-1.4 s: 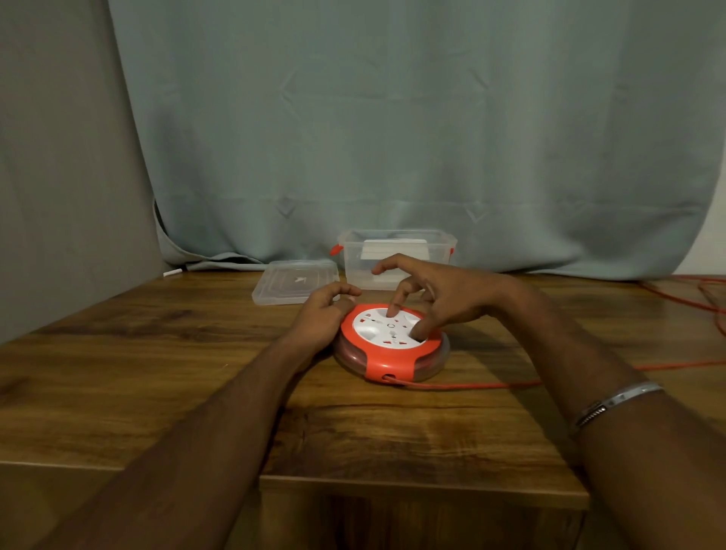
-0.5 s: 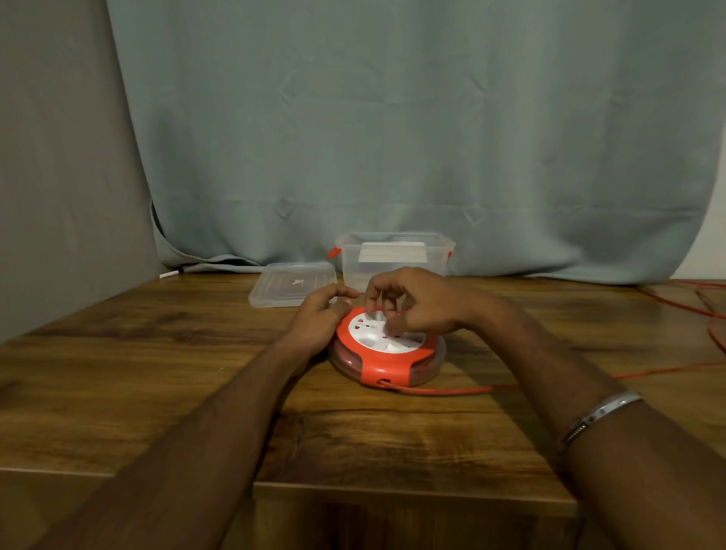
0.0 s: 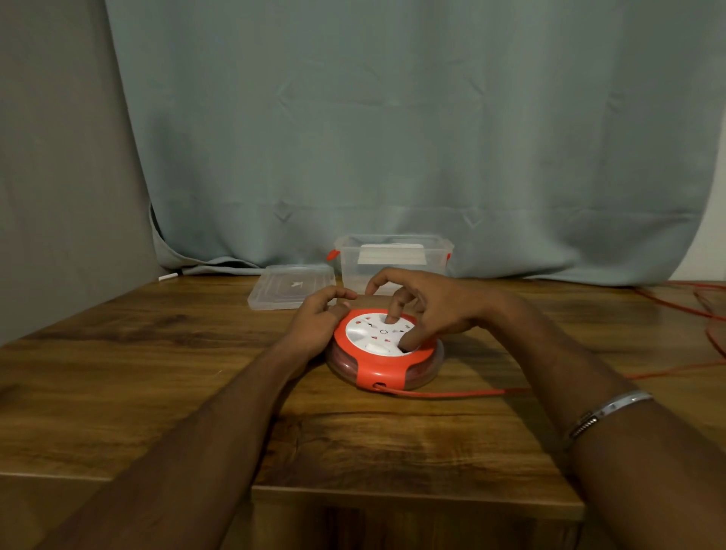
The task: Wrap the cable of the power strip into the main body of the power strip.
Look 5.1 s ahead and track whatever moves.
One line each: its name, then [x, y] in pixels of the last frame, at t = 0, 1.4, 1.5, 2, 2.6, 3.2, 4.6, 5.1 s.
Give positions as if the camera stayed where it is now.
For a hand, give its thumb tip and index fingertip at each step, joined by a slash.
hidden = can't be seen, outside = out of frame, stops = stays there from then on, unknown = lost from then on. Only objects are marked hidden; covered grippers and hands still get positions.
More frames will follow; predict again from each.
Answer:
right hand: [402, 344]/[370, 294] [406, 342]/[378, 295] [401, 344]/[378, 296] [377, 345]/[403, 332] [413, 337]/[388, 315] [402, 344]/[403, 310] [415, 340]/[372, 298] [391, 349]/[384, 317]

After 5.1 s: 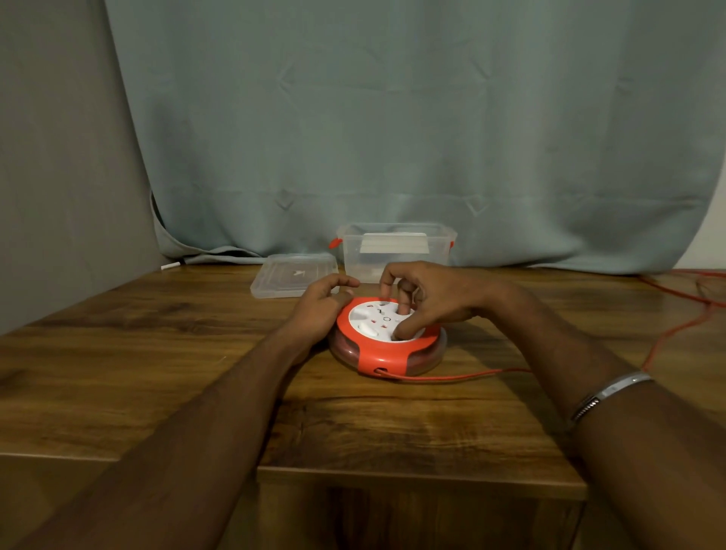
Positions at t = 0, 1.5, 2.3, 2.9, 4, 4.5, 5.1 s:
right hand: [393, 335]/[387, 304] [388, 335]/[385, 310] [418, 324]/[379, 297] [391, 334]/[391, 311] [420, 325]/[377, 290] [396, 337]/[383, 284] [369, 323]/[393, 321]

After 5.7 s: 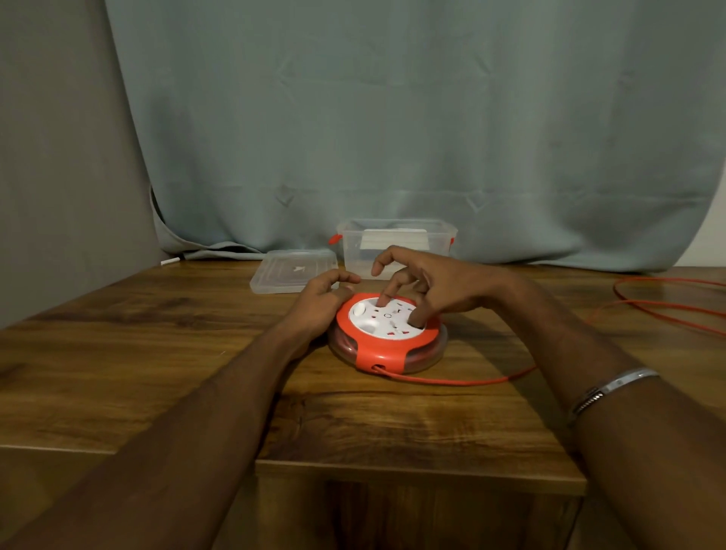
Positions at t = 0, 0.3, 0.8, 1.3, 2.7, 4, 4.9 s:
right hand: [414, 322]/[379, 278] [400, 330]/[382, 281] [373, 325]/[398, 307] [422, 319]/[367, 282] [379, 322]/[389, 308] [385, 330]/[407, 308] [419, 324]/[380, 298]

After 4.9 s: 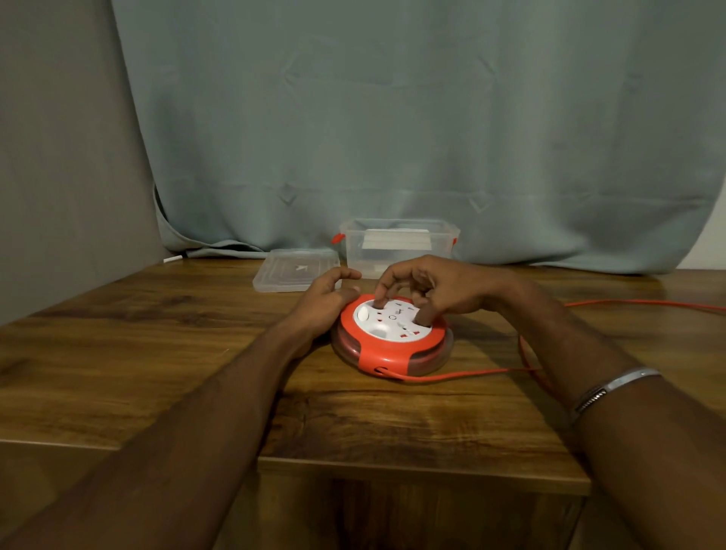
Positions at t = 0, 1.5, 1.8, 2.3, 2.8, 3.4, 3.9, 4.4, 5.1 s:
right hand: [422, 324]/[383, 298] [425, 323]/[376, 300] [419, 329]/[362, 253] [394, 333]/[370, 281] [368, 325]/[401, 322] [419, 327]/[387, 288] [397, 338]/[399, 304] [376, 330]/[403, 326] [406, 324]/[377, 304]

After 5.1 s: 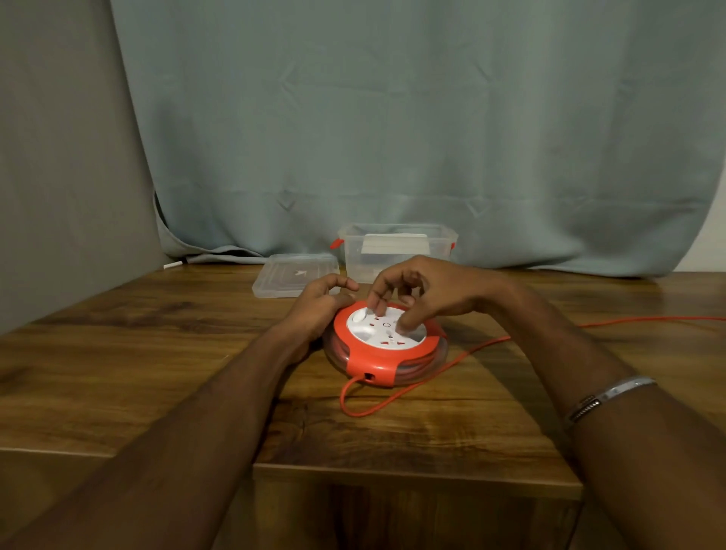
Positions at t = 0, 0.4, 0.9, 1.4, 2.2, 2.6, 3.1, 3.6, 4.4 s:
right hand: [404, 329]/[375, 309] [411, 336]/[376, 301] [382, 344]/[390, 308] [370, 318]/[387, 316] [384, 339]/[389, 307] [390, 318]/[386, 309] [407, 329]/[370, 279] [373, 333]/[400, 325] [412, 330]/[363, 263]

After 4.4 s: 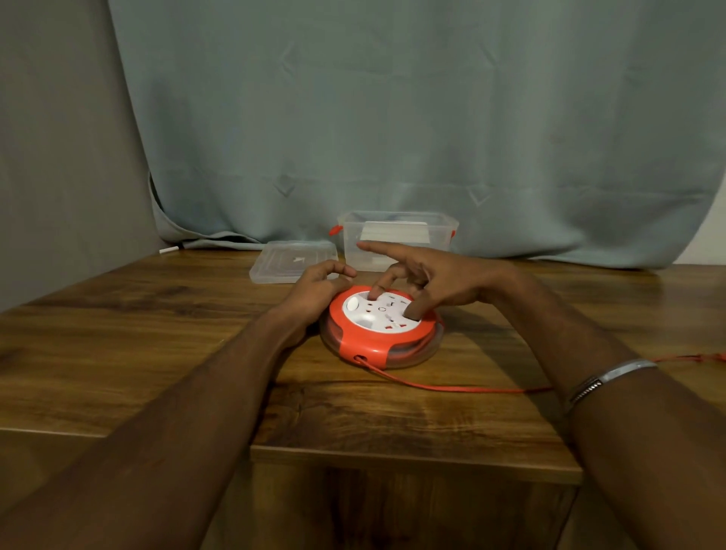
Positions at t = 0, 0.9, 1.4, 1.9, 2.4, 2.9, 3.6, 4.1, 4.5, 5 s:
left hand: [348, 280]/[355, 277] [346, 280]/[353, 276] [349, 281]/[357, 277] [354, 283]/[359, 277] [346, 279]/[353, 274] [347, 280]/[354, 275] [348, 280]/[354, 274] [349, 280]/[347, 264] [346, 278]/[343, 260] [348, 278]/[351, 264]
right hand: [412, 316]/[363, 248] [382, 322]/[406, 304] [419, 308]/[376, 281] [407, 321]/[358, 268] [386, 322]/[372, 282] [394, 308]/[380, 292] [402, 321]/[375, 269] [384, 322]/[392, 300] [374, 315]/[402, 306] [415, 312]/[375, 285]

